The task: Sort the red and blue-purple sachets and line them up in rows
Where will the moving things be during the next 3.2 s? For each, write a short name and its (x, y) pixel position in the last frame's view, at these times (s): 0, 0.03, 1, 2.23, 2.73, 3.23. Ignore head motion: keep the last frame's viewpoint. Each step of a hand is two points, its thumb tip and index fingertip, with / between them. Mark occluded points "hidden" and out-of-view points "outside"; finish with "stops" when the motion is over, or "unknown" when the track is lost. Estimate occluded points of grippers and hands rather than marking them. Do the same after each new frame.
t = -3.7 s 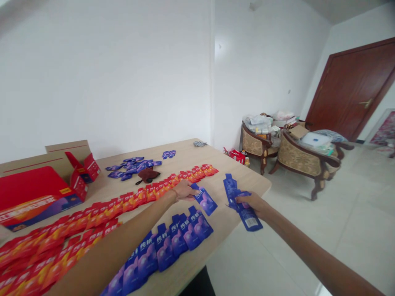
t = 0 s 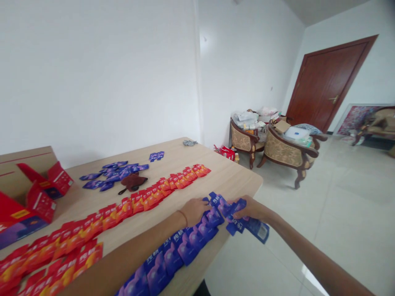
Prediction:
bunch of blue-purple sachets: (248, 221) (248, 221) (253, 221) (246, 215) (257, 191) (234, 191)
blue-purple sachet: (218, 203) (219, 203) (224, 210) (224, 210) hidden hidden
blue-purple sachet: hidden hidden hidden (226, 186) (230, 202) (230, 200)
left hand: (205, 212)/(214, 211) (205, 215)/(214, 213) (219, 210)/(223, 204) (223, 185)/(222, 184) (225, 192)/(227, 188) (211, 205)/(216, 197)
right hand: (234, 217)/(231, 210) (234, 220)/(230, 213) (239, 220)/(234, 213) (240, 208)/(239, 202) (245, 182)/(247, 183) (225, 185)/(226, 181)

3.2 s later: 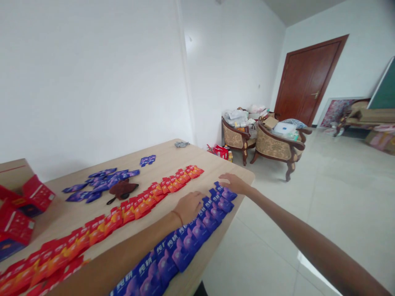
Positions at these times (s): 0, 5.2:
open red cardboard box: (12, 226) outside
left hand: (205, 207)/(209, 199) outside
right hand: (218, 186)/(219, 181) (49, 266)/(48, 252)

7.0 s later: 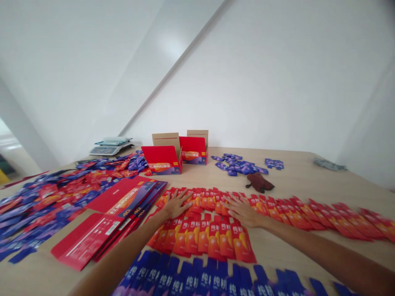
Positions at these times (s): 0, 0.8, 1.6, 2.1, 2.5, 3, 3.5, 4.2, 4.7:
brown cloth: (260, 183) (260, 183) (260, 176) (249, 166) stops
long row of red sachets: (207, 200) (210, 183) (212, 180) (215, 178) stops
long row of red sachets: (324, 217) (324, 217) (324, 217) (324, 217) (324, 217) (319, 216) (308, 205) (285, 191) (297, 193)
short row of red sachets: (201, 235) (201, 235) (201, 235) (201, 235) (201, 235) (201, 235) (201, 235) (201, 235) (187, 234)
left hand: (192, 203)/(192, 192) (198, 185)/(197, 176) (211, 194)/(215, 185) (232, 175)/(232, 174) (238, 169)/(237, 165) (285, 223)/(296, 210) (292, 214)/(303, 205) (261, 180)/(264, 171) (168, 233)/(171, 216)
right hand: (229, 211)/(222, 203) (223, 190)/(218, 184) (264, 185)/(261, 181) (252, 173)/(247, 171) (249, 167)/(244, 166) (343, 229)/(332, 205) (338, 219)/(330, 201) (314, 197)/(311, 182) (232, 257)/(216, 235)

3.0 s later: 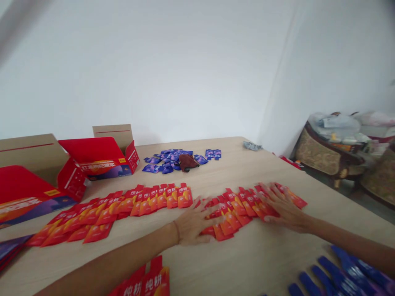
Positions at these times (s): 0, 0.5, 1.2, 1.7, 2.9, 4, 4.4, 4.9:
long row of red sachets: (117, 208) (117, 208) (117, 208) (117, 208) (117, 208) (114, 216) (115, 216) (111, 218)
long row of red sachets: (248, 206) (241, 195) (224, 185) (231, 186) stops
short row of red sachets: (142, 282) (142, 282) (142, 282) outside (109, 264) (103, 277) (96, 288) outside
left hand: (215, 247)/(226, 222) (224, 224)/(233, 208) (187, 195)/(192, 179) outside outside/(49, 274) (38, 258)/(55, 237) outside/(59, 288) outside/(43, 281)
right hand: (264, 219)/(255, 195) (261, 207)/(254, 188) (243, 190)/(240, 173) outside outside/(94, 295) (96, 245)/(95, 216) (93, 245)/(89, 221) (75, 247)/(79, 222)

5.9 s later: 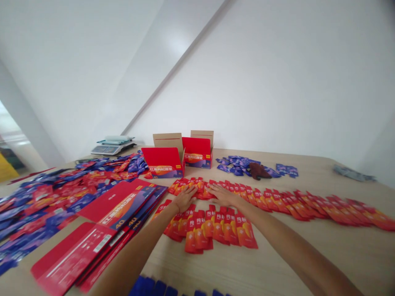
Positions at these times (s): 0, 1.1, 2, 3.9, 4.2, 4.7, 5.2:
long row of red sachets: (324, 207) (324, 207) (339, 202) (325, 203) (343, 201) (352, 203) (357, 203)
left hand: (195, 198)/(199, 189) (202, 197)/(210, 188) (245, 201)/(247, 191) (262, 198)/(258, 186) (299, 212)/(289, 195) (297, 212)/(294, 196) (295, 211)/(290, 198)
right hand: (210, 202)/(206, 189) (226, 198)/(218, 188) (269, 197)/(266, 189) (359, 205)/(369, 200) (355, 204)/(363, 200) (359, 221)/(358, 201) (358, 212)/(362, 200)

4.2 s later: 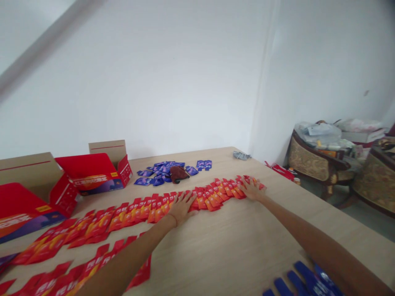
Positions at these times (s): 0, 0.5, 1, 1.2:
right hand: (238, 184)/(244, 179) (240, 198)/(241, 181) (240, 191)/(242, 179) (228, 196)/(225, 182)

